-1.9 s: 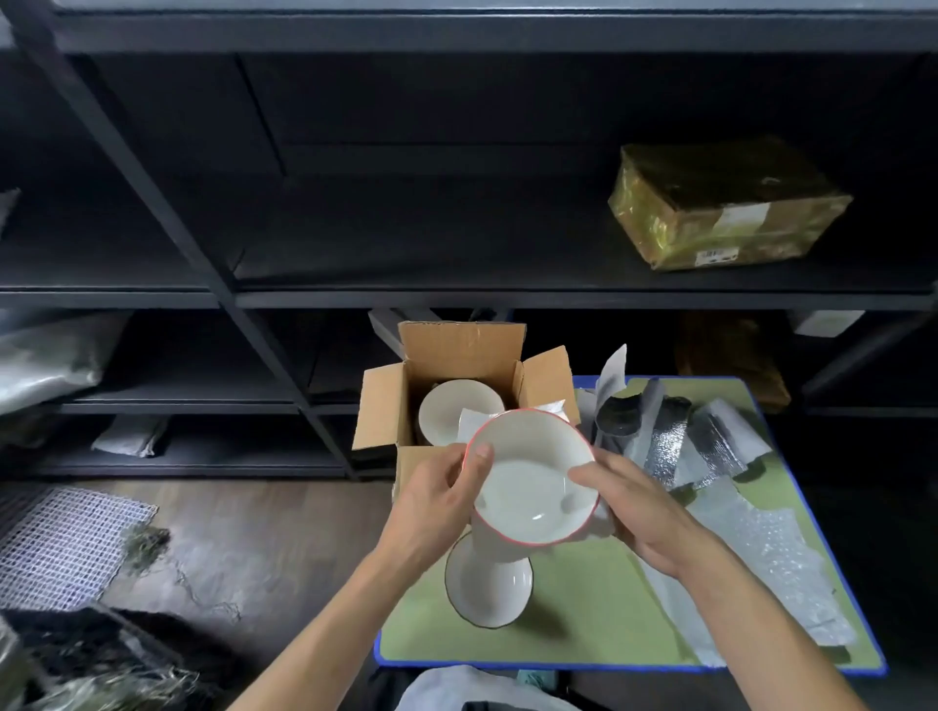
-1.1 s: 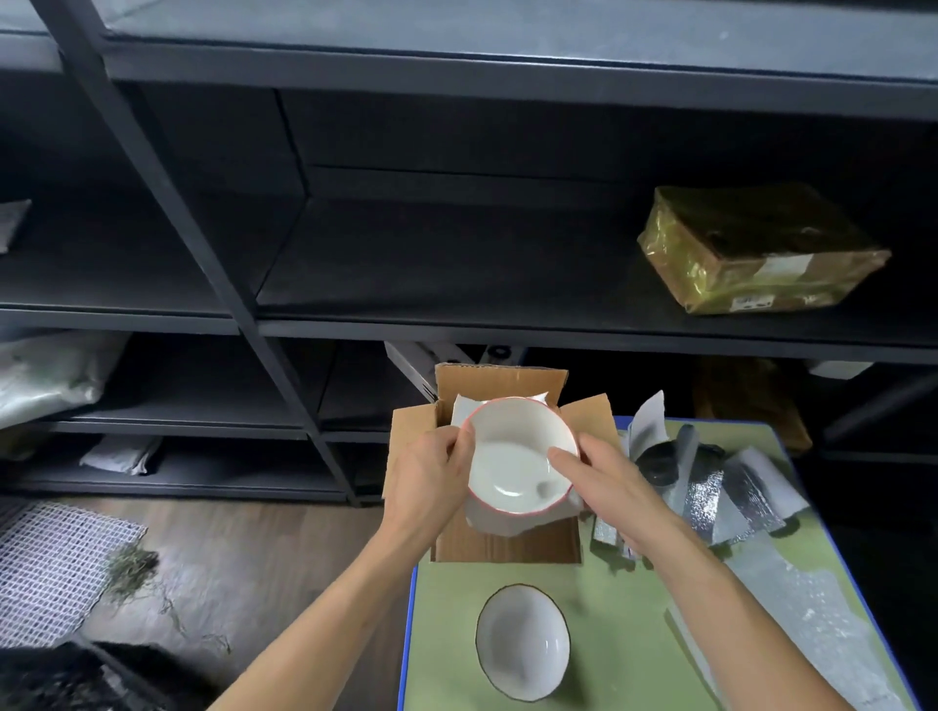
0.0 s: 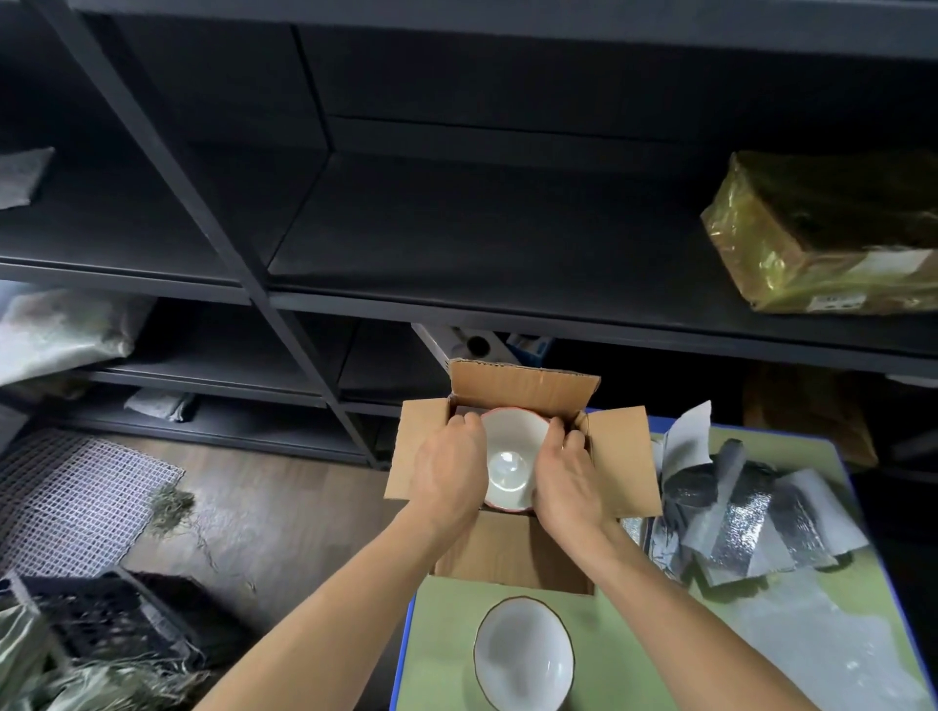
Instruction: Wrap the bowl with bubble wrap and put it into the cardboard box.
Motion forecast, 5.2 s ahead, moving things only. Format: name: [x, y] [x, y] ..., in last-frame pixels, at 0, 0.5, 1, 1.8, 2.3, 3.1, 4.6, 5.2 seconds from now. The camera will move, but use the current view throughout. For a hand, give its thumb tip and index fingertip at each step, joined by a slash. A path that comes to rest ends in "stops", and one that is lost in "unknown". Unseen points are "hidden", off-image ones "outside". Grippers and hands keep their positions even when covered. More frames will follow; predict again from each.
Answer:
left hand: [458, 446]/[471, 427] [465, 436]/[474, 422] [464, 450]/[473, 425] [446, 463]/[454, 449] [448, 466]/[451, 456] [449, 480]/[458, 452] [465, 505]/[472, 481] [560, 584]/[564, 586]
right hand: [550, 480]/[564, 414] [547, 489]/[549, 425] [512, 472]/[535, 453] [466, 492]/[522, 453] [466, 487]/[521, 455] [462, 490]/[532, 451] [531, 512]/[536, 498] [618, 582]/[611, 580]

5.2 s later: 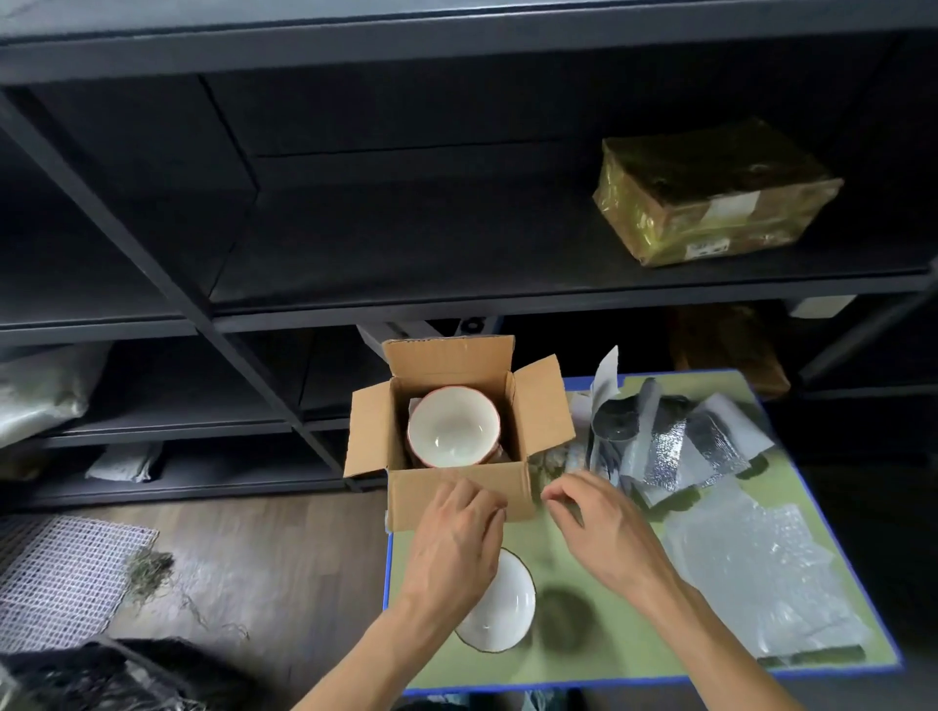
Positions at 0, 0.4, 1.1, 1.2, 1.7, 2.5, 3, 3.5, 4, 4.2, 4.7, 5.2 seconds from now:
white bowl with brown rim: [500, 604] [500, 604] [500, 604] [500, 604] [500, 604] [500, 604] [499, 595] [516, 594] [601, 586] [622, 590] [589, 553] [549, 524]
bubble wrap sheet: [755, 561] [755, 561] [755, 561] [755, 561] [755, 561] [696, 520] [597, 548] [591, 576] [612, 516] [630, 517] [543, 608] [481, 582]
left hand: [497, 508]/[503, 512] [546, 517]/[551, 517] [673, 553]/[658, 514] [687, 549]/[671, 510] [708, 554]/[678, 529] [624, 529]/[630, 532] [474, 576]/[467, 550] [479, 567]/[482, 567] [559, 555]/[558, 551] [580, 563]/[581, 574] [544, 529]/[494, 506] [470, 515]/[445, 447]
right hand: [551, 502]/[544, 501] [583, 527]/[574, 523] [743, 597]/[746, 557] [761, 611]/[769, 567] [813, 632]/[847, 593] [724, 540]/[753, 561] [631, 544]/[641, 553] [629, 566]/[643, 577] [644, 538]/[606, 550] [648, 577]/[620, 564] [618, 540]/[585, 521] [581, 501]/[544, 478]

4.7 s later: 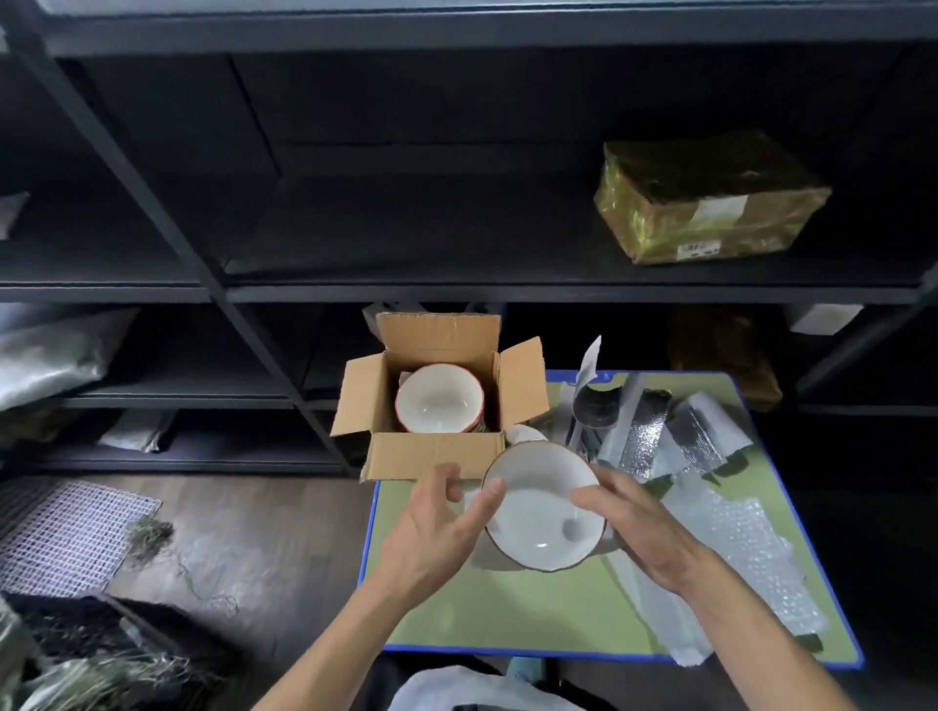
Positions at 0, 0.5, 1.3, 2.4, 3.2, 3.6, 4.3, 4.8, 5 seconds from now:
white bowl with brown rim: [544, 506] [501, 461] [458, 448] [437, 387] [437, 400] stops
bubble wrap sheet: [498, 554] [437, 514] [427, 512] [455, 347] [466, 367] stops
left hand: [501, 476]/[465, 465] [425, 441]/[420, 400] [429, 434]/[432, 426] [395, 370]/[405, 377] [404, 375]/[416, 367] [388, 370]/[398, 366] [402, 393]/[392, 393] [391, 392]/[391, 399] [392, 390]/[393, 404]
right hand: [571, 494]/[543, 476] [531, 443]/[498, 420] [482, 421]/[489, 450] [473, 390]/[460, 387] [472, 422]/[467, 373] [473, 418]/[472, 394] [484, 417]/[474, 398] [425, 409]/[465, 381] [414, 417]/[465, 381]

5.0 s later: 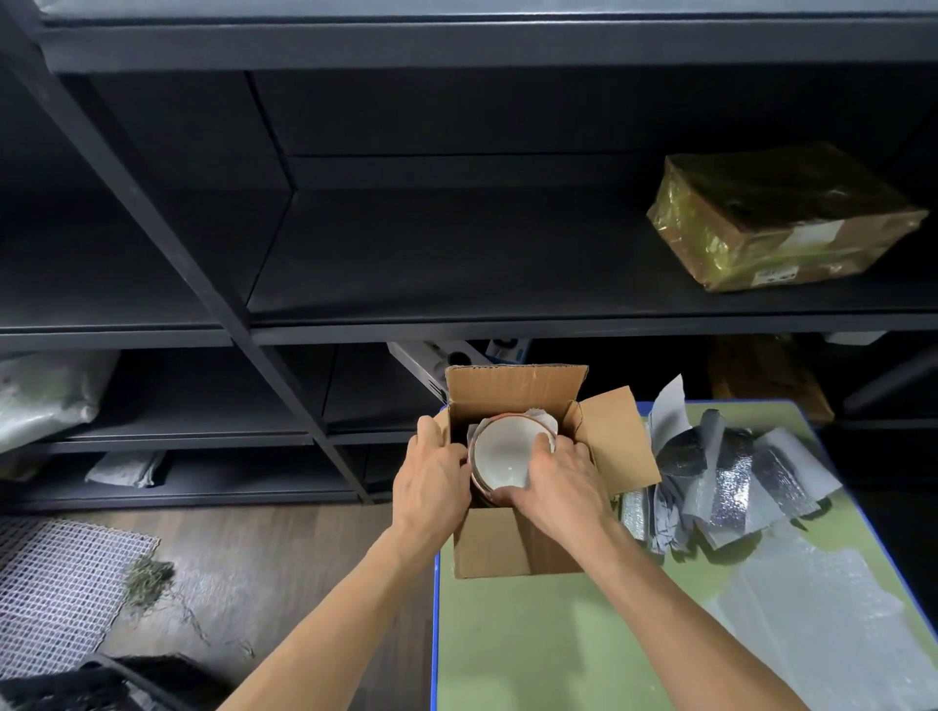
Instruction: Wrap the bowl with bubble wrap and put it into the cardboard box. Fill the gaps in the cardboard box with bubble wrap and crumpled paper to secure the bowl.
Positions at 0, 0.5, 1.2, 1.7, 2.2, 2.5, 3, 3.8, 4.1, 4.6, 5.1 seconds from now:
bubble wrap sheet: [811, 616] [811, 616] [811, 616] [811, 616] [811, 616] [811, 616] [811, 616] [811, 616] [811, 616] [833, 628] [841, 596]
left hand: [464, 453]/[464, 467] [460, 458]/[469, 459] [458, 464]/[466, 469] [461, 458]/[459, 461] [466, 511]/[467, 484] [514, 531]/[521, 526] [621, 561]/[616, 568] [739, 580]/[726, 550] [769, 593]/[749, 559] [761, 601]/[754, 571] [739, 576]/[746, 526]
right hand: [493, 485]/[542, 436] [491, 489]/[539, 441] [480, 490]/[531, 463] [470, 498]/[523, 464] [543, 509]/[548, 492] [576, 539]/[570, 519] [644, 559]/[638, 560] [811, 630]/[806, 594] [860, 636]/[878, 591] [928, 634]/[899, 599] outside/[910, 577]

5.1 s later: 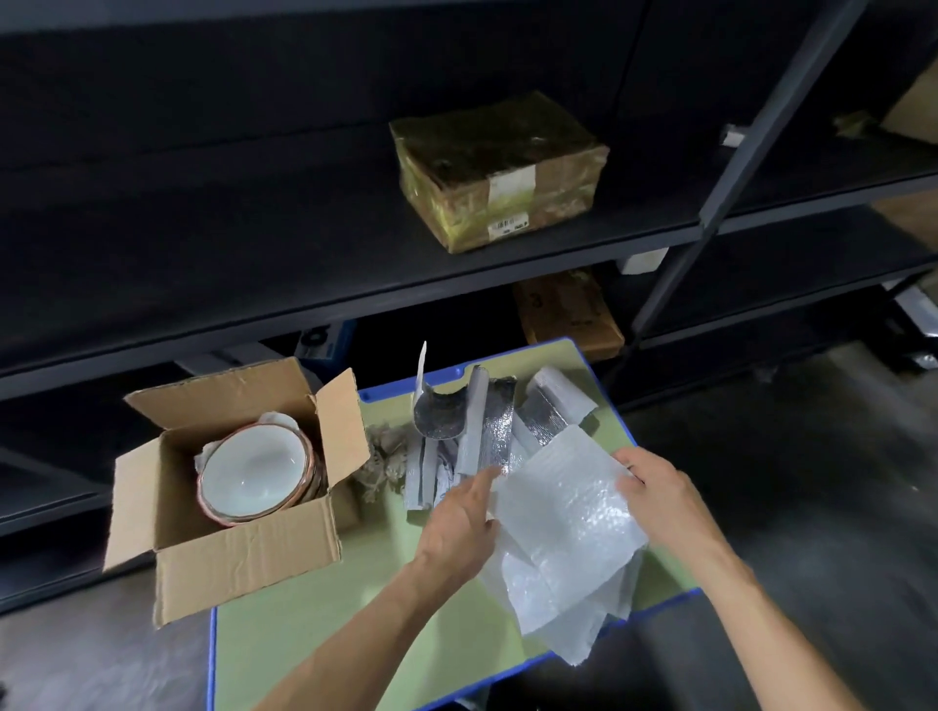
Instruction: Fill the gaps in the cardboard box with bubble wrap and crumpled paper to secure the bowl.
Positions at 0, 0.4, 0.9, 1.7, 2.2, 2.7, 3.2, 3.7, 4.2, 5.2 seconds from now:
white bowl with brown rim: [255, 471] [255, 471] [255, 471] [255, 471] [273, 469] [289, 476] [291, 473] [282, 471] [276, 471] [269, 470]
bubble wrap sheet: [569, 510] [567, 536] [583, 497] [423, 465] [301, 423] [278, 440] [291, 442] [302, 445] [262, 420] [263, 419]
left hand: [492, 519]/[498, 470] [510, 572]/[503, 535] [493, 586]/[512, 549] [326, 464]/[334, 438] [252, 456]/[279, 419] [274, 455]/[295, 423] [273, 463]/[283, 428] [252, 457]/[265, 421] [238, 464]/[248, 438] [229, 466]/[238, 439]
right hand: [630, 482]/[608, 478] [625, 497]/[609, 497] [649, 467]/[631, 469] [452, 423]/[443, 422] [332, 365]/[283, 360] [288, 396]/[264, 397] [295, 396]/[281, 392] [288, 401]/[296, 406] [277, 421]/[273, 415] [275, 424]/[260, 410]

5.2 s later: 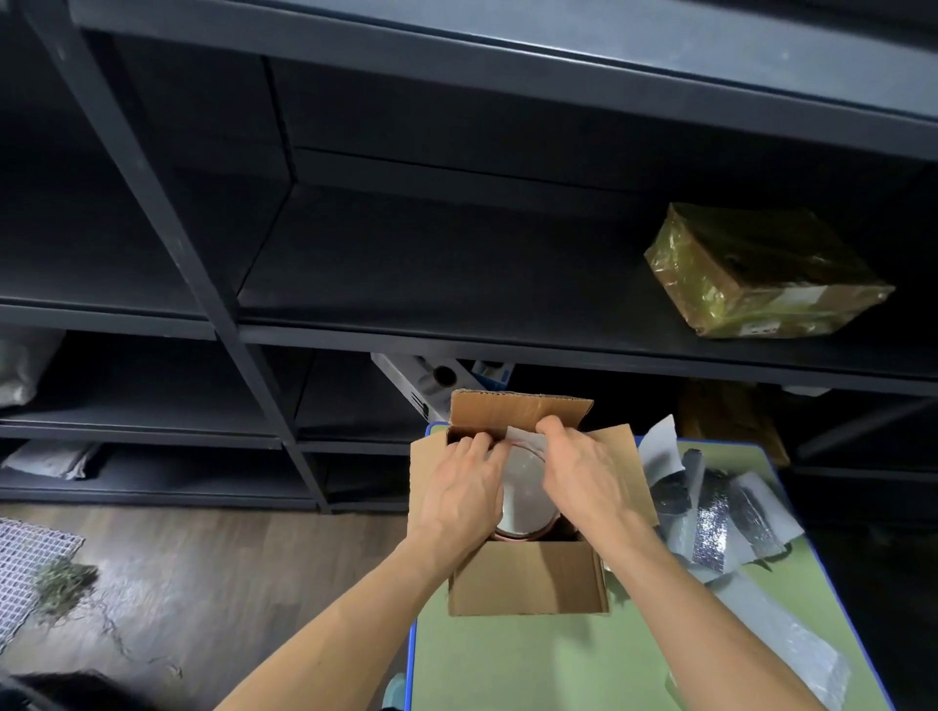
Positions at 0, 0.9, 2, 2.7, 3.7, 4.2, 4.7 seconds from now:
white bowl with brown rim: [523, 491] [518, 489] [518, 489] [518, 489] [508, 480] stops
bubble wrap sheet: [784, 638] [784, 638] [781, 668] [805, 612] [720, 509] [621, 475] [571, 484]
left hand: [496, 476]/[507, 453] [649, 586]/[640, 593] [700, 612]/[706, 615] [741, 587]/[759, 590] [590, 491]/[571, 492] [558, 488]/[555, 490] [564, 493]/[561, 495]
right hand: [553, 454]/[544, 436] [670, 565]/[661, 568] [798, 701]/[801, 663] [797, 620]/[792, 620] [756, 516]/[750, 524] [667, 473]/[668, 479] [581, 503]/[574, 504]

